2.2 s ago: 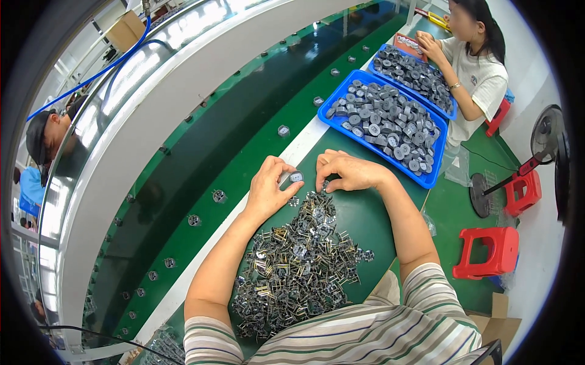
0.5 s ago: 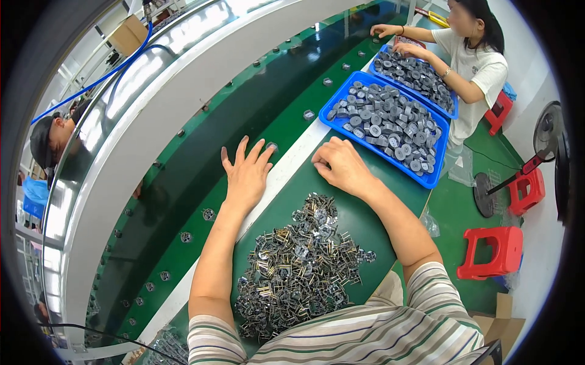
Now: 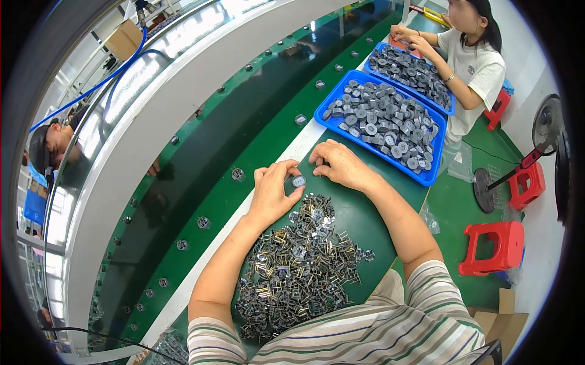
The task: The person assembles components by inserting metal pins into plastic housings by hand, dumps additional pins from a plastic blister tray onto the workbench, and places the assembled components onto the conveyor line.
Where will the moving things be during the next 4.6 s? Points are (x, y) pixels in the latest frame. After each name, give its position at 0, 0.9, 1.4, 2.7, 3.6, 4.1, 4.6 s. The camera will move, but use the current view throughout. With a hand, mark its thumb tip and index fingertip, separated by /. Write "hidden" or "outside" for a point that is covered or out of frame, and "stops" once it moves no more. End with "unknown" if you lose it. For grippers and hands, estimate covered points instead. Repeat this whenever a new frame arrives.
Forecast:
round grey plastic housing: (298, 182) (295, 183) (244, 171) (195, 236) stops
round grey plastic housing: (301, 120) (301, 120) (301, 120) (301, 120) (292, 185) (280, 191) (278, 177)
metal pin insert: hidden hidden (299, 204) (307, 175) (293, 178) (284, 189) (280, 175)
left hand: (301, 189)/(295, 164) (303, 190)/(294, 178) (253, 175)/(244, 170) (294, 179)/(294, 176) (294, 194)/(288, 181) (298, 195)/(289, 182) (283, 182)/(273, 175)
right hand: (317, 172)/(317, 165) (303, 178)/(302, 174) (308, 204)/(309, 194) (311, 169)/(314, 164) (299, 176)/(301, 172) (296, 184)/(300, 180) (300, 172)/(301, 166)

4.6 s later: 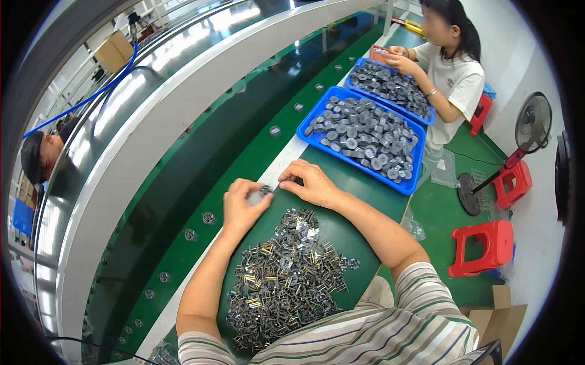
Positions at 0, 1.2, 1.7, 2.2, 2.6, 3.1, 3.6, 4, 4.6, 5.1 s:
round grey plastic housing: (264, 191) (192, 231) stops
round grey plastic housing: (275, 131) (275, 131) (275, 131) (275, 131) (275, 131) (275, 131) (275, 131) (275, 131) (234, 172) (265, 198)
metal pin insert: (266, 189) (192, 230) stops
metal pin insert: hidden hidden hidden hidden hidden hidden hidden hidden (265, 233) (283, 202)
handful of grey plastic housings: hidden (342, 139) (306, 158) (319, 166) (319, 166) (319, 166) (311, 182) (312, 177) (314, 165) (314, 165)
left hand: (268, 197)/(259, 190) (279, 203)/(275, 181) (279, 202)/(276, 184) (278, 202)/(276, 185) (278, 202)/(276, 186) (277, 202)/(276, 187) (277, 203)/(276, 190) (273, 198)/(276, 189) (248, 184)/(244, 169) (278, 204)/(269, 185)
right hand: (285, 187)/(285, 181) (336, 140)/(342, 136) (313, 162)/(311, 156) (299, 145)/(306, 118) (302, 143)/(307, 123) (302, 138)/(309, 127) (298, 163)/(303, 156) (298, 177)/(293, 162) (281, 234)/(273, 229) (291, 197)/(292, 192)

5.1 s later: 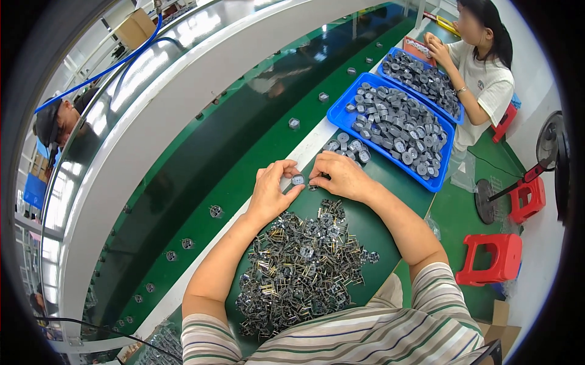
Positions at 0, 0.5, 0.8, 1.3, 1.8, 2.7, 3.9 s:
round grey plastic housing: (297, 180) (302, 186) (301, 187) (263, 163) (251, 172) stops
round grey plastic housing: hidden hidden hidden (330, 151) (305, 181) (299, 179) (311, 188)
round grey plastic housing: hidden hidden hidden hidden (317, 182) (289, 189) (298, 189)
metal pin insert: (312, 186) (303, 186) (302, 186) (263, 162) (251, 171) stops
metal pin insert: hidden hidden hidden hidden hidden (330, 187) (312, 184)
left hand: (302, 187)/(295, 167) (309, 197)/(299, 182) (310, 197)/(299, 183) (272, 167)/(260, 162) (309, 196)/(302, 171) (300, 184)/(301, 165) (312, 199)/(305, 184)
right hand: (316, 182)/(317, 177) (307, 181)/(311, 177) (308, 183)/(310, 179) (330, 155)/(330, 146) (313, 175)/(314, 170) (331, 181)/(326, 178) (315, 178)/(317, 174)

